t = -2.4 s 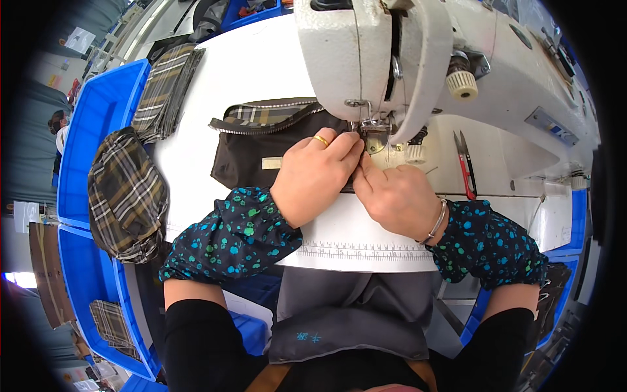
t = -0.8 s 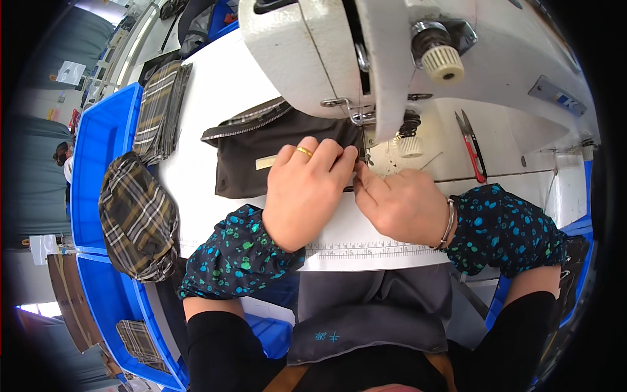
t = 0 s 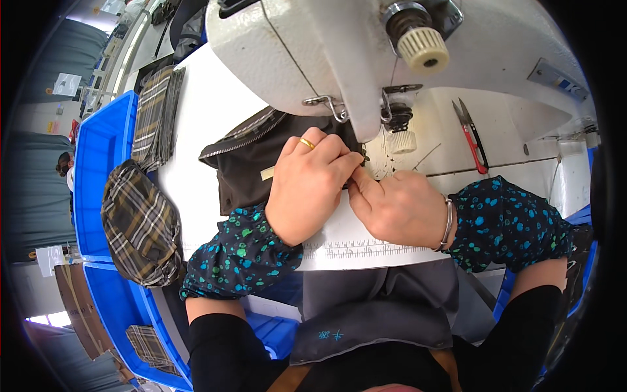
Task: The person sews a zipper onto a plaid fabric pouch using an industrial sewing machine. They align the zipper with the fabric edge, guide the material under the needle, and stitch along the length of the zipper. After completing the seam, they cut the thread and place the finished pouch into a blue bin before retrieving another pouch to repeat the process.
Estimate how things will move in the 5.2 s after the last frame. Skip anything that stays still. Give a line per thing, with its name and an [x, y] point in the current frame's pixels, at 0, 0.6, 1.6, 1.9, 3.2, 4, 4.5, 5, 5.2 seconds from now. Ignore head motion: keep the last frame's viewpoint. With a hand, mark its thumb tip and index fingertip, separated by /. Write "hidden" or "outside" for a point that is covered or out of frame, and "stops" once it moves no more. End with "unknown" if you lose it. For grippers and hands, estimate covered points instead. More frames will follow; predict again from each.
dark zippered pouch with cream label: [269, 157] [264, 144] [261, 129] [304, 201] [312, 191] [311, 191] [308, 185] stops
left hand: [342, 173]/[356, 159] [337, 157]/[349, 134] [303, 160]/[326, 132] [334, 163]/[340, 141] [353, 173]/[352, 152] [273, 196]/[253, 159] [331, 234]/[336, 191] [344, 220]/[351, 211] [346, 222]/[354, 213]
right hand: [369, 205]/[367, 188] [372, 197]/[363, 175] [365, 196]/[360, 175] [359, 199]/[354, 183] [370, 209]/[373, 189] [367, 229]/[376, 213] [374, 244]/[373, 222] [378, 256]/[373, 226] [377, 256]/[373, 228]

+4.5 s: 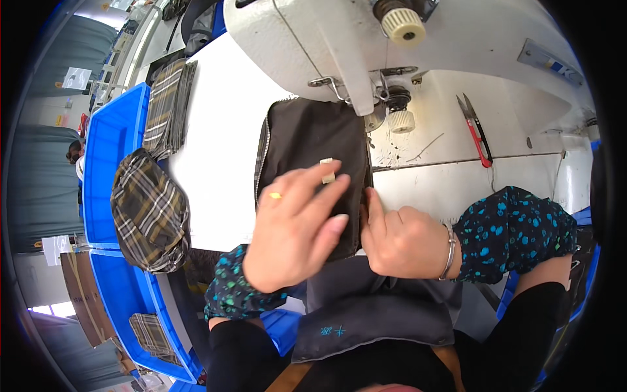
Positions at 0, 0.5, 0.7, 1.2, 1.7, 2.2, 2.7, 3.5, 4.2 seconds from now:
dark zippered pouch with cream label: [315, 171] [315, 170] [316, 171] [312, 146] [301, 111] [305, 115] [309, 125] [304, 114] [266, 115]
left hand: [336, 220]/[342, 178] [349, 208]/[356, 198] [352, 210]/[359, 200] [351, 181]/[359, 172] [345, 143]/[352, 133] [318, 173]/[332, 146] [332, 187]/[345, 167] [342, 161]/[355, 142] [317, 124]/[332, 116]
right hand: [379, 233]/[378, 210] [382, 244]/[378, 215] [381, 244]/[379, 216] [380, 211]/[376, 191] [376, 173]/[376, 163] [368, 199]/[346, 167] [375, 187]/[372, 173] [379, 166]/[385, 165] [365, 170]/[372, 171]

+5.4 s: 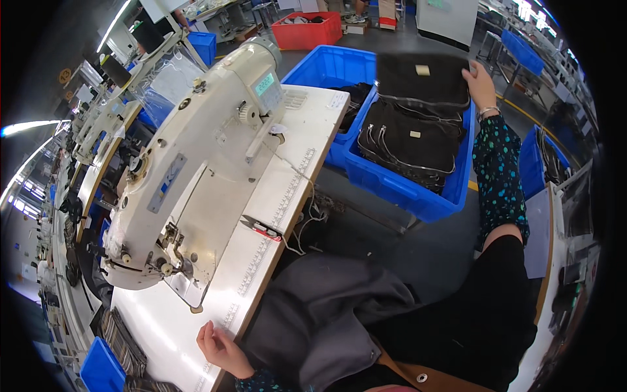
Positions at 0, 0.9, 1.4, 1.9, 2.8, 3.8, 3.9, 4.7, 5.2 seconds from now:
red and black thread snips: [262, 228] [262, 228] [270, 208] [272, 171] [256, 191] stops
flat plaid fabric panel: [122, 343] [122, 343] [122, 343] [122, 343] [121, 340] [200, 333] [199, 335] [191, 330] [191, 330]
left hand: [216, 331]/[210, 323] [226, 323]/[220, 317] [229, 323]/[224, 316] [230, 323]/[224, 317] [139, 338]/[131, 341] [188, 307]/[199, 299] [189, 307]/[198, 298] outside outside
right hand: [460, 68]/[462, 61] [378, 109]/[374, 103] [286, 211]/[274, 208] [287, 174]/[279, 169] [273, 206]/[263, 204] [247, 296]/[226, 291] [242, 312]/[220, 306] [230, 315]/[208, 309] [229, 317]/[208, 310]

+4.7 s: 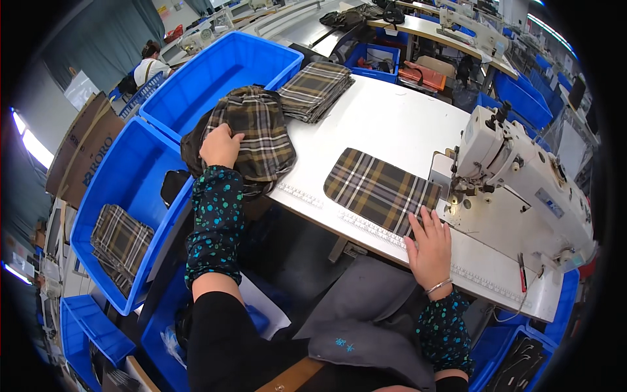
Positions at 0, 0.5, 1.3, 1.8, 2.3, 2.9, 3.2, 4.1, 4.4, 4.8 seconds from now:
plaid-lined pouch: [253, 134] [244, 128] [248, 142] [262, 140] [196, 90] [225, 139] stops
dark zippered pouch with cream label: hidden hidden hidden [212, 127] [212, 127] [235, 112] [231, 123] [352, 253] [366, 297] [383, 243]
left hand: [240, 133]/[226, 137] [215, 109]/[210, 117] [225, 134]/[212, 140] [248, 141]/[231, 133] [185, 76]/[178, 73] [267, 117]/[252, 116] [229, 163]/[221, 149] [344, 274]/[345, 258] [363, 328]/[374, 295] [299, 242]/[303, 211]

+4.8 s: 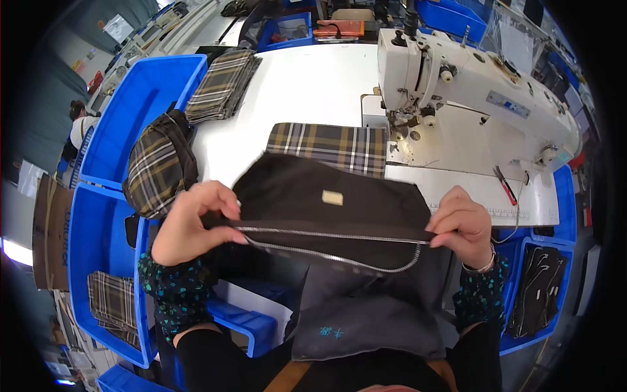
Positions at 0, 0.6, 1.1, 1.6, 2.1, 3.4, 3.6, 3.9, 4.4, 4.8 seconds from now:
flat plaid fabric panel: [327, 150] [327, 150] [327, 150] [339, 204] [342, 204] [348, 208] [347, 208] [348, 208] [345, 207] [345, 199]
dark zippered pouch with cream label: [331, 211] [319, 150] [326, 160] [327, 165] [329, 166] [334, 169] [333, 168] [334, 168] [331, 166] [331, 159]
left hand: [244, 242]/[234, 211] [347, 135]/[347, 118] [371, 140]/[368, 137] [369, 144]/[366, 140] [372, 141]/[363, 137] [379, 143]/[372, 140] [378, 140]/[371, 138] [379, 141]/[370, 138] [376, 141]/[367, 137] [378, 132]/[374, 122]
right hand: [426, 247]/[437, 235] [384, 187]/[381, 180] [390, 194]/[388, 187] [385, 178]/[386, 159] [393, 174]/[391, 160] [393, 181]/[396, 172] [393, 179]/[398, 174] [394, 178]/[398, 173] [393, 174]/[398, 171] [395, 168]/[398, 163]

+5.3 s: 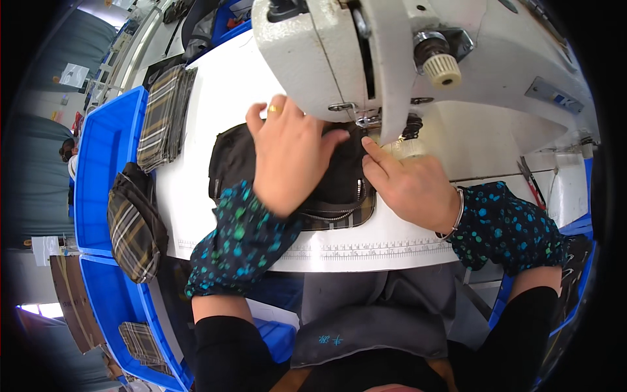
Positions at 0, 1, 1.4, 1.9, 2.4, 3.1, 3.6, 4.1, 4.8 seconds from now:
flat plaid fabric panel: [323, 221] [257, 214] [256, 192] [255, 190] [254, 184] [250, 185] hidden hidden hidden
dark zippered pouch with cream label: [294, 174] [285, 160] [275, 143] [278, 141] [276, 136] [276, 138] [270, 154] [274, 168] [283, 178]
left hand: [347, 141]/[331, 119] [347, 198]/[365, 177] [355, 156]/[363, 144] [348, 174]/[361, 151] [348, 165]/[356, 143] [342, 176]/[357, 150] [348, 169]/[352, 149] [340, 161]/[349, 148] [344, 177]/[353, 146]
right hand: [376, 177]/[378, 169] [381, 219]/[375, 200] [378, 195]/[373, 174] [375, 203]/[370, 185] [374, 189]/[370, 171] [373, 193]/[368, 180] [376, 178]/[368, 166] [369, 187]/[365, 176] [374, 188]/[370, 178]

